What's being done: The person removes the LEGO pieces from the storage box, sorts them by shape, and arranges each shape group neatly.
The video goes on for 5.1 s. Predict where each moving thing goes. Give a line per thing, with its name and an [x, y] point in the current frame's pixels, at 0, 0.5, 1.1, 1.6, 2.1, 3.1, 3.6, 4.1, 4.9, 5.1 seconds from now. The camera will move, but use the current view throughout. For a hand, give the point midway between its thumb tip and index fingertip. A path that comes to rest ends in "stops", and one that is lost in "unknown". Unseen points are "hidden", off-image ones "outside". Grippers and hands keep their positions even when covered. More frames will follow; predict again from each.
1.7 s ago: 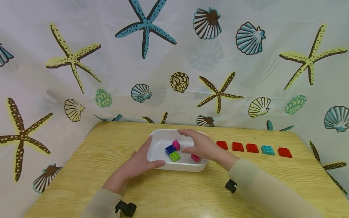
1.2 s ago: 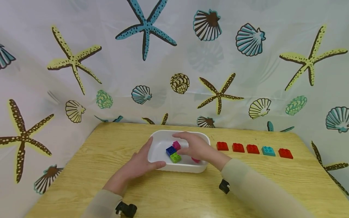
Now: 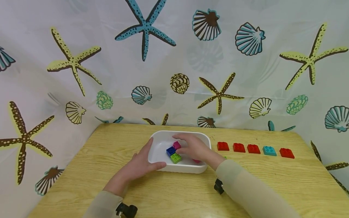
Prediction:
pink square LEGO brick: [177, 145] [177, 145] [177, 146] [178, 146] [179, 146] [178, 148] [178, 147] [179, 143] [193, 137] [199, 138]
right hand: [165, 140] [165, 141] [166, 141] [167, 142] [168, 143] [168, 145] [168, 145] [168, 140] [182, 135] [187, 136]

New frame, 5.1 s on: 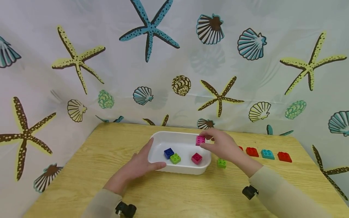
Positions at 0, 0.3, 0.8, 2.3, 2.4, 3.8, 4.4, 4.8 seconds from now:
pink square LEGO brick: [200, 140] [211, 144] [224, 148] [239, 164] stops
right hand: [188, 138] [197, 141] [209, 145] [222, 159] [222, 159] [215, 145] [196, 141] [186, 144]

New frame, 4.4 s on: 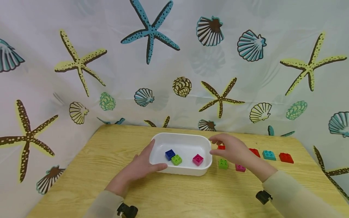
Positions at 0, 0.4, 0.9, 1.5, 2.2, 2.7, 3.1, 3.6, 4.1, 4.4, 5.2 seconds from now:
pink square LEGO brick: [198, 160] [198, 160] [198, 160] [197, 160] [196, 156] [190, 152] [188, 153] [186, 156] [186, 156] [186, 156] [190, 151]
right hand: [197, 142] [187, 145] [183, 150] [182, 154] [181, 152] [176, 147] [176, 147] [177, 151] [175, 151] [175, 152] [179, 148]

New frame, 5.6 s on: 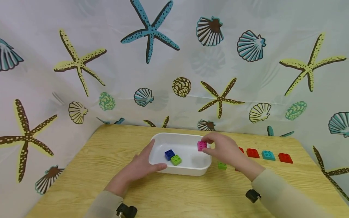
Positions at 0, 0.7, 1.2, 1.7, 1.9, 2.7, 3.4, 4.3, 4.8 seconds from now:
pink square LEGO brick: [202, 146] [233, 148] [247, 152] [254, 156] [257, 158] [257, 166] stops
right hand: [191, 143] [217, 146] [229, 149] [236, 152] [239, 154] [239, 160] stops

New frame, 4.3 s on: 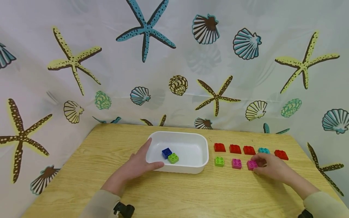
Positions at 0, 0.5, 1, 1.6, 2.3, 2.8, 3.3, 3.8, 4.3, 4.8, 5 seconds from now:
right hand: [235, 159] [235, 158] [229, 146] [200, 138] [172, 143] [167, 146] [165, 150] [164, 153] stops

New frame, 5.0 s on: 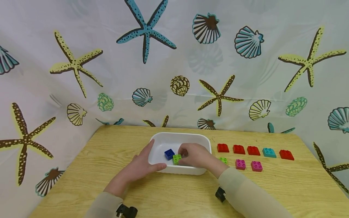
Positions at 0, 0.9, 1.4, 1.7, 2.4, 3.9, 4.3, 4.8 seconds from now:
lime green square LEGO brick: [177, 159] [177, 153] [178, 150] [178, 149] [181, 147] [223, 155] [237, 155] [257, 157]
right hand: [170, 154] [168, 150] [169, 147] [169, 147] [172, 144] [209, 150] [222, 149] [240, 152]

